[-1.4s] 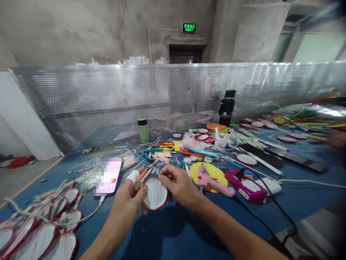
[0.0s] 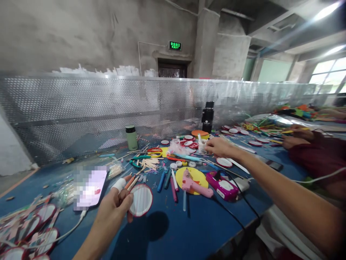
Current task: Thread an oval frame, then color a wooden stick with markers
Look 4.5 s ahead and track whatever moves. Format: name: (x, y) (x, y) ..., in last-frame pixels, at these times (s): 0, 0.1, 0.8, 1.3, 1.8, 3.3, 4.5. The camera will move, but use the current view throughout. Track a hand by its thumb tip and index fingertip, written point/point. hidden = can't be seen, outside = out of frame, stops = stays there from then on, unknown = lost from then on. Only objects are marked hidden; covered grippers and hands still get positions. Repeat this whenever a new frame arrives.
white cable: hidden hidden (237, 163) (211, 157) (194, 153) (211, 100) (191, 146)
right hand: (205, 149)/(209, 155) (203, 149)/(206, 154) (234, 168)/(240, 171) unknown

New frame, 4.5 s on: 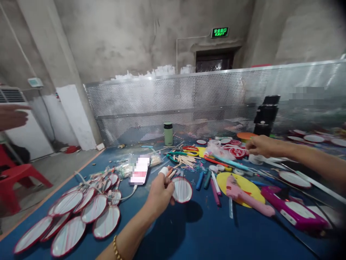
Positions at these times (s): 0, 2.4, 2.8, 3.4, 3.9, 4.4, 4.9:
white cable: (249, 150) (247, 167) (247, 167) hidden hidden hidden hidden
left hand: (175, 185)/(172, 171) (173, 185)/(174, 170) (173, 184)/(174, 172) (176, 177)/(174, 173) (174, 182)/(171, 177) (171, 184)/(171, 175) (175, 177)/(173, 172)

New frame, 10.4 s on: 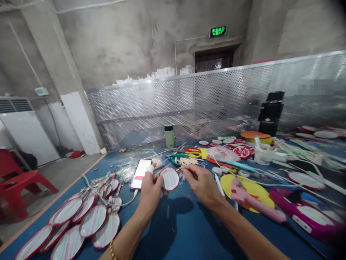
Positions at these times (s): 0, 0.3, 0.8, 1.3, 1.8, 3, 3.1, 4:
red-rimmed white oval frame: (169, 178) (172, 180) (173, 184) (171, 187) (183, 166) (176, 178) (174, 175) (178, 182)
left hand: (163, 176)/(158, 164) (165, 176)/(160, 163) (166, 178)/(161, 165) (168, 177)/(162, 164) (182, 180)/(173, 170) (169, 175)/(161, 156) (168, 176)/(161, 157) (166, 178)/(169, 173)
right hand: (184, 170)/(182, 176) (179, 175)/(178, 178) (179, 180)/(176, 174) (176, 185)/(175, 178) (182, 173)/(185, 173) (182, 176)/(181, 179) (185, 175)/(182, 179) (188, 181)/(183, 179)

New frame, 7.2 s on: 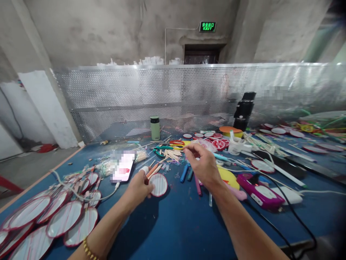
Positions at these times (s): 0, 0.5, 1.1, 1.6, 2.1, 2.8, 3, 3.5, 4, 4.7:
red-rimmed white oval frame: (158, 185) (158, 189) (162, 194) stops
flat wooden stick: hidden hidden hidden hidden hidden (163, 178) (166, 178) (165, 187) (159, 181) (163, 186)
left hand: (153, 186)/(153, 171) (151, 187)/(149, 174) (148, 177)/(148, 174) (151, 180)/(151, 181) (153, 181)/(154, 179) (170, 180)/(161, 164) (173, 182)/(161, 164) (173, 182)/(158, 164) (164, 176)/(161, 171) (169, 179)/(156, 164)
right hand: (185, 149)/(182, 150) (195, 152)/(194, 158) (179, 147)/(181, 152) (168, 153)/(170, 149) (166, 150)/(169, 149) (163, 177)/(167, 182) (166, 178)/(168, 181) (188, 150)/(188, 156) (198, 145)/(196, 149) (185, 172)/(184, 174)

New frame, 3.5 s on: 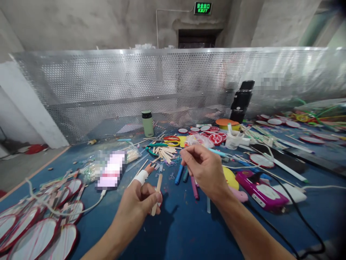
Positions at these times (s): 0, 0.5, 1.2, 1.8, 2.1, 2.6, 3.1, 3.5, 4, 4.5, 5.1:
flat wooden stick: (157, 194) (149, 188) (154, 194) (153, 193) (157, 193) (156, 187) (157, 193) (160, 195) stops
blue marker: (179, 174) (179, 174) (178, 176) (182, 158) (195, 161) (185, 187) (181, 192) stops
left hand: (165, 190)/(150, 166) (155, 183)/(152, 174) (160, 187)/(147, 167) (159, 187)/(147, 166) (163, 190)/(152, 172) (162, 186)/(152, 173) (166, 190)/(160, 194) (166, 193)/(164, 197) (167, 194)/(164, 199) (166, 194)/(162, 200) (165, 195)/(161, 201)
right hand: (182, 151)/(182, 158) (195, 143)/(193, 148) (180, 173)/(180, 175) (177, 158)/(175, 157) (190, 158)/(181, 153) (176, 182)/(170, 180) (175, 186)/(168, 184) (175, 187)/(168, 185) stops

